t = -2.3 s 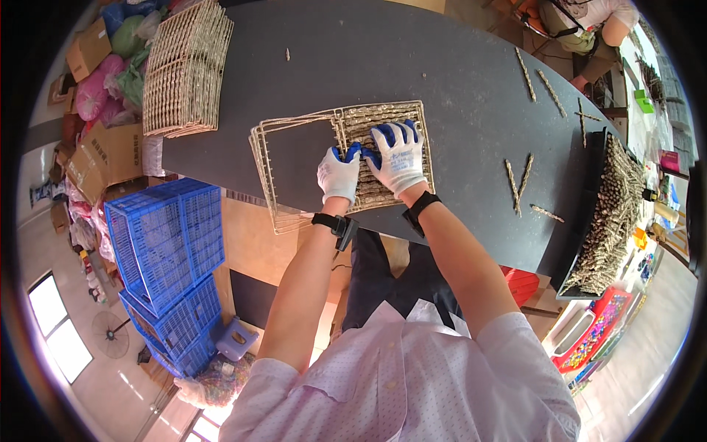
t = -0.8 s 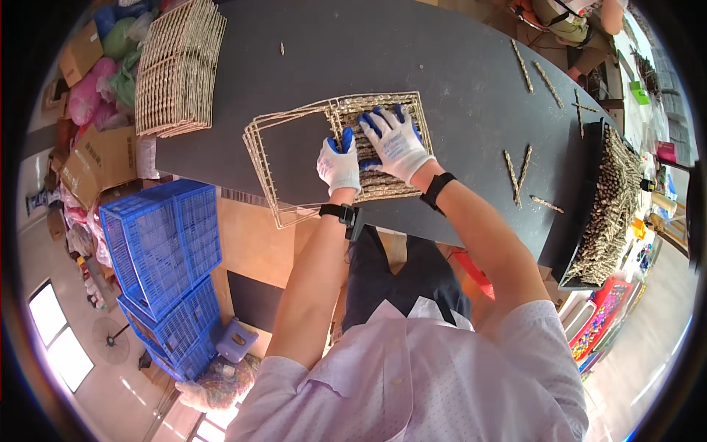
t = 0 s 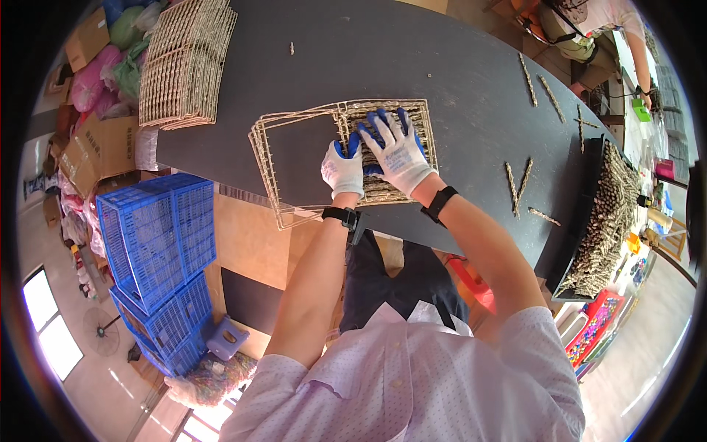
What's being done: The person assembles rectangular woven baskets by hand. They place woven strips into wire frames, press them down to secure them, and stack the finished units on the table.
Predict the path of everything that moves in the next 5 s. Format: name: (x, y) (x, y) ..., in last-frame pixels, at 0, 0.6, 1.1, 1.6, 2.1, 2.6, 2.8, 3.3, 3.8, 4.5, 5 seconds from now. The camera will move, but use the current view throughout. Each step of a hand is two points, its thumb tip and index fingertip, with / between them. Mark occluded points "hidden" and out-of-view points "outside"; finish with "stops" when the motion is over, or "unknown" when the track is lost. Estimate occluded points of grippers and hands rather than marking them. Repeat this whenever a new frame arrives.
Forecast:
rectangular beige frame set: (344, 158) (344, 158) (369, 148) (473, 181) (457, 169) (340, 146) (355, 145) (362, 140) (373, 121) (365, 103) (357, 99)
bundle of twisted strips: (387, 149) (389, 153) (384, 151) (373, 151) (370, 139) (378, 101) (386, 93) (397, 94) stops
left hand: (357, 138)/(342, 144) (361, 140)/(344, 147) (422, 140)/(395, 129) (465, 168)/(460, 158) (451, 166)/(449, 155) (362, 143)/(349, 141) (372, 144)/(361, 138) (375, 153)/(359, 130) (395, 140)/(382, 108) (376, 115)/(366, 91) (366, 107)/(355, 87)
right hand: (369, 170)/(363, 126) (377, 174)/(367, 125) (378, 152)/(370, 131) (361, 162)/(356, 116) (360, 151)/(359, 109) (362, 107)/(380, 71) (363, 108)/(380, 67) (382, 174)/(395, 164) (388, 191)/(382, 161) (374, 172)/(380, 151) (365, 175)/(374, 149)

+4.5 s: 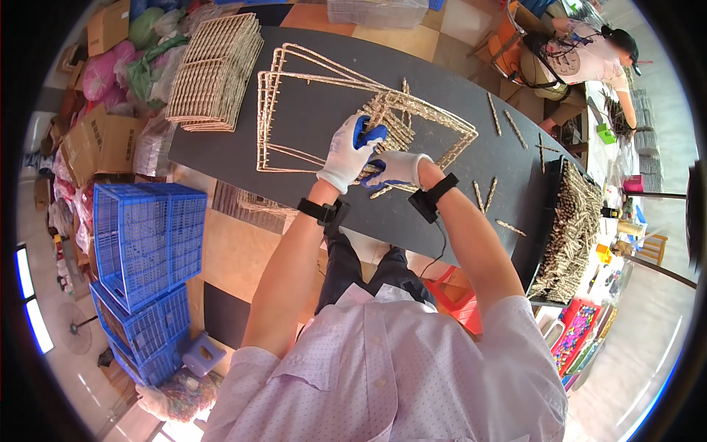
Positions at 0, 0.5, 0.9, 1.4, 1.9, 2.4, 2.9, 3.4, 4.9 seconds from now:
rectangular beige frame set: (365, 127) (358, 125) (369, 137) (352, 133) (348, 142) (334, 151) (325, 163) (314, 168) (286, 179)
left hand: (372, 137)/(366, 118) (364, 131)/(357, 116) (392, 151)/(382, 133) (361, 137)/(347, 125) (359, 146)/(346, 132) (349, 151)/(337, 143) (344, 158)/(322, 143) (328, 162)/(321, 153) (300, 174)/(293, 167)
right hand: (366, 184)/(371, 171) (358, 186)/(366, 167) (369, 192)/(361, 186) (365, 189)/(364, 177) (359, 204)/(351, 194) (363, 209)/(362, 183) (363, 202)/(355, 184) (342, 201)/(336, 194) (336, 219)/(332, 200)

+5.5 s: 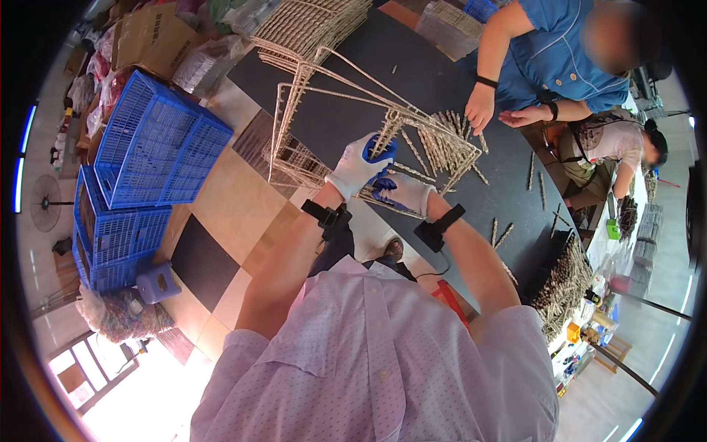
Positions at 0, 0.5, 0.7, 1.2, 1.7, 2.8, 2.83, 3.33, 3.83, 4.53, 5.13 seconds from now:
rectangular beige frame set: (373, 147) (351, 152) (355, 148) (339, 157) (331, 163) (334, 175) (335, 174) (337, 161) (325, 151) (319, 141) (272, 195)
small bunch of twisted strips: hidden hidden hidden hidden (361, 170) hidden hidden (383, 140) (420, 122) (386, 147) (444, 149)
left hand: (389, 157)/(389, 142) (364, 147)/(362, 142) (370, 151)/(369, 143) (352, 156)/(347, 150) (342, 157)/(337, 151) (344, 169)/(340, 170) (345, 169)/(340, 168) (350, 166)/(338, 158) (337, 160)/(333, 148) (334, 163)/(336, 141) (285, 186)/(273, 183)
right hand: (377, 195)/(375, 184) (377, 199)/(375, 181) (374, 204)/(372, 191) (370, 200)/(367, 192) (369, 179)/(370, 165) (389, 151)/(395, 126) (385, 150)/(389, 127) (387, 151)/(386, 135) (423, 123)/(415, 127) (387, 171)/(373, 163) (447, 145)/(455, 135)

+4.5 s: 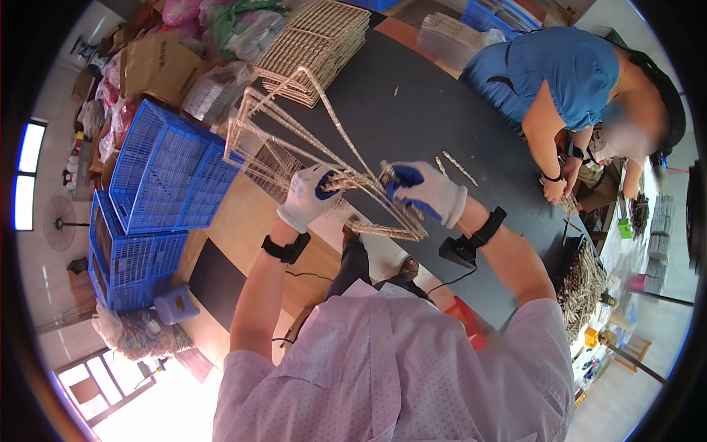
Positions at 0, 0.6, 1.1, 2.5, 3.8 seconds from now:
rectangular beige frame set: (326, 171) (285, 222) (282, 236) hidden hidden
small bunch of twisted strips: (389, 177) (450, 167) (460, 174) stops
rectangular woven panel: (314, 44) (314, 44) (314, 44) (314, 44) (315, 25)
left hand: (342, 191)/(342, 170) (297, 213)/(286, 210) (290, 226)/(283, 231) (320, 88)/(299, 66) (302, 49)/(294, 33)
right hand: (392, 198)/(378, 190) (454, 162)/(461, 151) (418, 214)/(419, 193) (402, 231)/(407, 213) (388, 227)/(393, 211)

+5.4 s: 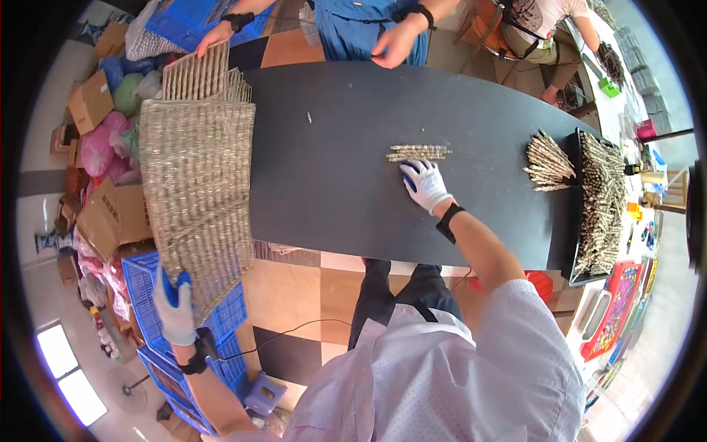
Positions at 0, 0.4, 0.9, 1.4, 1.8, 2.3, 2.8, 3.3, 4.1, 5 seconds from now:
small bunch of twisted strips: (419, 152) (407, 151) (527, 203) (542, 196) stops
rectangular woven panel: (201, 204) (323, 183) (421, 209) (426, 215) (423, 213) (425, 215) (424, 213) (422, 215) (424, 218) (427, 219)
left hand: (176, 283)/(157, 260) (291, 267)/(281, 235) (387, 261)/(391, 236) (419, 259)/(427, 238) (422, 261)/(414, 234) (428, 217)/(414, 193) (425, 215)/(409, 191) (427, 212)/(409, 189) (385, 222)/(383, 224) (375, 229)/(368, 223)
right hand: (403, 185)/(401, 171) (405, 167)/(401, 142) (531, 212)/(530, 197) (484, 176)/(475, 186) (478, 186)/(472, 186) (455, 160)/(457, 168) (469, 182)/(471, 186) (477, 188)/(489, 179) (432, 211)/(430, 185) (444, 234)/(425, 191)

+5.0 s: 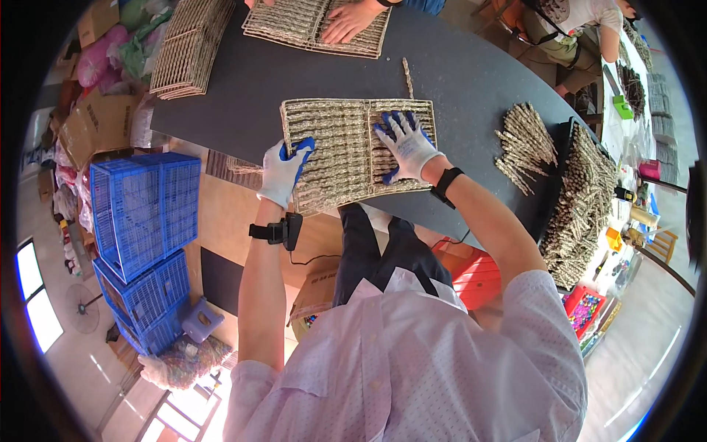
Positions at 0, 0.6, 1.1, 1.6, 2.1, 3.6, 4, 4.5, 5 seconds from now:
rectangular woven panel: (366, 149) (382, 156) (458, 163) (442, 159) (367, 132) (483, 224) (473, 200) (323, 152) (241, 210)
bundle of twisted strips: hidden (410, 154) (416, 152) (387, 98) (392, 105) (497, 180) (514, 191) (520, 189) (520, 189)
left hand: (307, 147)/(304, 141) (377, 152)/(367, 140) (442, 172)/(426, 160) (405, 197)/(388, 195) (295, 118)/(293, 103) (418, 200)/(428, 187) (409, 172)/(413, 158) (232, 194)/(236, 179) (191, 273)/(197, 257)
right hand: (390, 179)/(380, 128) (380, 160)/(389, 138) (370, 155)/(371, 130) (364, 111)/(372, 85) (371, 126)/(367, 94) (483, 190)/(486, 161) (481, 194)/(480, 174) (428, 253)/(412, 235) (366, 160)/(368, 147)

